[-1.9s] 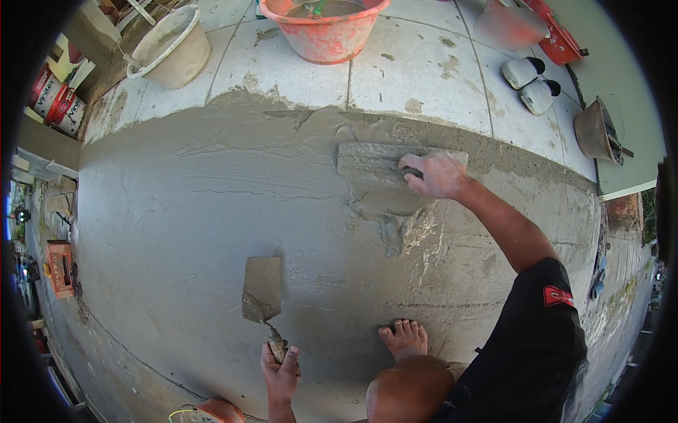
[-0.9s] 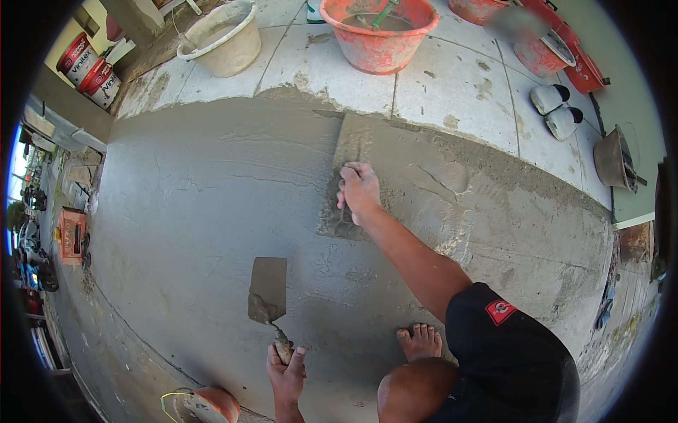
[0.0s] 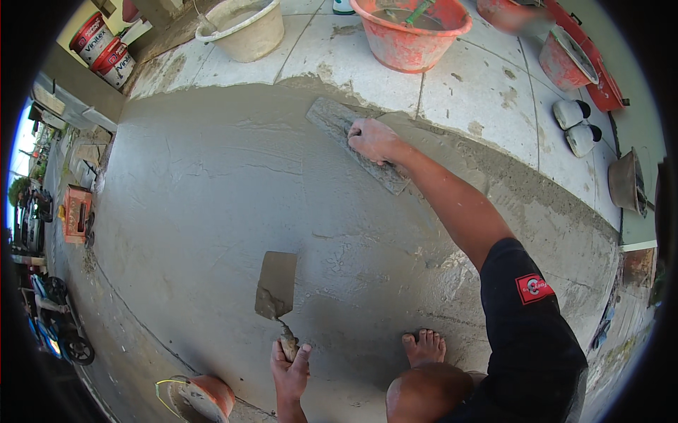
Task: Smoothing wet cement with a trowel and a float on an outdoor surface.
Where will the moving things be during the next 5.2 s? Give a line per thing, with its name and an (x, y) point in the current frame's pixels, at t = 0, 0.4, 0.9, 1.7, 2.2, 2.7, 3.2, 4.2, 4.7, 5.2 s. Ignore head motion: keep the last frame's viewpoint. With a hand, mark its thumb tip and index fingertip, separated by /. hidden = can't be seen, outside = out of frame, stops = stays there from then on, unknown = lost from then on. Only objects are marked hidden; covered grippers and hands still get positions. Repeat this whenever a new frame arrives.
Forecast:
long rectangular cement float: (357, 145) (404, 201) (364, 185) (435, 139) (339, 160) (414, 172) (305, 145) (421, 185) (490, 216) (363, 192)
steel trowel with wooden handle: (275, 296) (278, 296) (281, 297) (293, 288) (291, 286) (304, 283) (283, 283) (291, 310) (273, 297) (287, 298)
left hand: (308, 345)/(296, 350) (309, 345)/(297, 349) (312, 348)/(301, 351) (319, 342)/(307, 345) (321, 341)/(308, 343) (330, 337)/(318, 341) (317, 335)/(307, 339) (323, 345)/(314, 347) (304, 342)/(300, 347) (315, 344)/(309, 349)
right hand: (356, 143)/(356, 145) (409, 204)/(408, 201) (364, 177)/(364, 175) (428, 139)/(429, 140) (325, 157)/(331, 152) (399, 168)/(398, 171) (283, 141)/(285, 144) (415, 179)/(410, 177) (495, 213)/(488, 214) (360, 191)/(354, 194)

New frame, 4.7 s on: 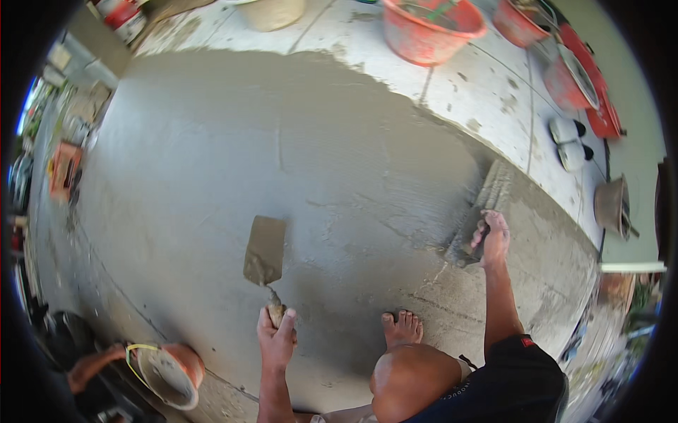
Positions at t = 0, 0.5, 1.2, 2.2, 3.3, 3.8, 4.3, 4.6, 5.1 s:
long rectangular cement float: (482, 215) (367, 171) (484, 206) (479, 207) (451, 197) (414, 160) (447, 211) (437, 211) (399, 210)
steel trowel with wooden handle: (265, 262) (278, 266) (297, 261) (288, 293) (272, 297) (275, 295) (282, 296) (285, 292) (264, 307)
left hand: (290, 311)/(285, 317) (301, 315)/(293, 320) (314, 315)/(303, 318) (306, 344)/(296, 346) (298, 345)/(287, 347) (298, 342)/(288, 342) (305, 345)/(294, 348) (305, 343)/(294, 346) (292, 356)/(283, 360)
right hand: (487, 213)/(481, 212) (365, 170)/(358, 172) (480, 209)/(473, 210) (481, 208)/(474, 209) (453, 202)/(445, 202) (406, 160)/(401, 165) (449, 219)/(440, 219) (432, 219)/(428, 219) (398, 210)/(392, 206)

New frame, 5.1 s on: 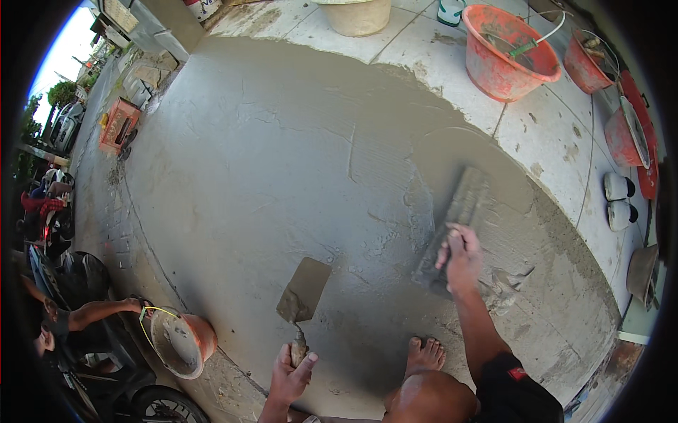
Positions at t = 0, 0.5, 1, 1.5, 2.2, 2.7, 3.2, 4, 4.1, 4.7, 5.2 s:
long rectangular cement float: (456, 233) (399, 195) (528, 260) (517, 272) (462, 254) (541, 240) (546, 254) (465, 216) (493, 219) (478, 286) (543, 275)
steel trowel with wooden handle: (301, 300) (300, 300) (313, 295) (346, 310) (346, 302) (343, 301) (339, 306) (335, 301) (333, 299) (340, 297) (342, 294)
left hand: (315, 355)/(305, 356) (313, 352)/(305, 345) (324, 343)/(319, 347) (356, 353)/(354, 352) (350, 352)/(346, 355) (347, 347)/(342, 348) (341, 352)/(336, 351) (342, 346)/(338, 346) stops
right hand: (455, 233)/(449, 227) (376, 202)/(373, 200) (529, 273)/(523, 274) (512, 289)/(509, 287) (457, 279)/(452, 275) (533, 244)/(528, 243) (541, 255)/(534, 255) (460, 231)/(454, 234) (491, 227)/(483, 230) (475, 307)/(467, 308) (538, 282)/(530, 283)

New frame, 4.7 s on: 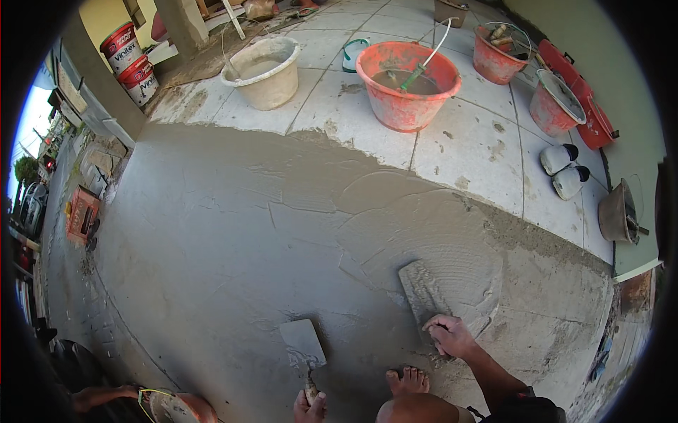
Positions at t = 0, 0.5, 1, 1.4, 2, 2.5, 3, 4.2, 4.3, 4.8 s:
long rectangular cement float: (431, 310) (497, 275) (442, 262) (504, 257) (528, 242) (492, 271) (526, 287) (485, 279) (410, 277) (300, 227)
steel trowel with wooden handle: (304, 353) (308, 351) (304, 348) (309, 339) (311, 321) (321, 311) (323, 314) (317, 327) (302, 331) (286, 335)
left hand: (324, 396)/(321, 393) (324, 394)/(319, 394) (314, 393)/(309, 391) (317, 386)/(312, 385) (320, 371)/(317, 374) (328, 365)/(325, 368) (330, 365)/(328, 368) (327, 377)/(325, 380) (322, 379)/(319, 382) (308, 380)/(308, 384)
right hand: (434, 328)/(428, 332) (494, 284)/(487, 287) (445, 270)/(440, 271) (508, 272)/(504, 269) (529, 242)/(536, 237) (495, 290)/(503, 277) (529, 284)/(533, 283) (495, 280)/(495, 281) (418, 290)/(426, 276) (274, 237)/(276, 232)

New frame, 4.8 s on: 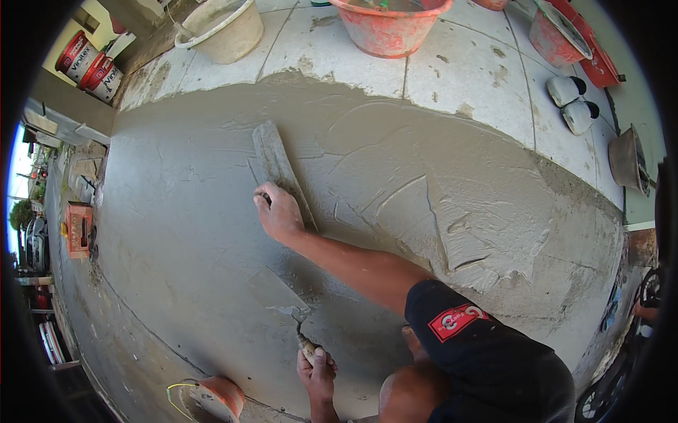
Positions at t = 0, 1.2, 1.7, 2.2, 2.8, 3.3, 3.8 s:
long rectangular cement float: (283, 180) (535, 231) (264, 163) (315, 140) (536, 211) (404, 266) (543, 246)
steel trowel with wooden handle: (288, 304) (305, 304) (283, 335) (286, 322) (314, 311) (309, 311) (317, 302)
left hand: (318, 349)/(320, 353) (331, 355)/(330, 359) (315, 380)/(313, 383) (313, 372)/(309, 369) (333, 368)/(327, 371) (331, 366)/(326, 358) (337, 359)/(331, 362)
right hand: (255, 198)/(257, 191) (535, 233)/(531, 230) (242, 173)/(238, 175) (287, 146)/(283, 145) (535, 212)/(529, 209) (395, 295)/(393, 293) (550, 254)/(552, 244)

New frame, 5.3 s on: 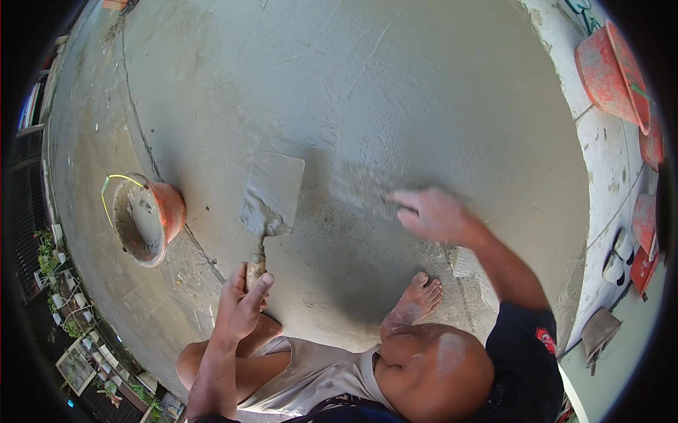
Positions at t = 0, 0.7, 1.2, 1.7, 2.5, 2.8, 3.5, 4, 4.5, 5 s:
long rectangular cement float: (390, 197) (327, 151) (456, 258) (513, 294) (499, 294) (388, 231) (489, 257) (532, 297) (476, 315) (478, 343)
steel trowel with wooden handle: (270, 208) (247, 249) (294, 297) (333, 318) (329, 312) (321, 304) (341, 329) (378, 341) (440, 349) (468, 326)
left hand: (271, 276)/(269, 278) (256, 311)/(254, 312) (296, 353)/(292, 353) (329, 368)/(329, 366) (323, 362)/(322, 363) (321, 354)/(320, 355) (341, 374)/(335, 375) (366, 389)/(359, 388) (419, 383)/(412, 380) (447, 368)/(435, 367)
right hand: (404, 216)/(396, 196) (307, 171)/(312, 159) (449, 266)/(463, 253) (518, 302)/(520, 293) (496, 304)/(501, 295) (370, 247)/(374, 234) (487, 270)/(489, 260) (532, 299)/(536, 294) (480, 332)/(482, 316) (464, 364)/(473, 352)

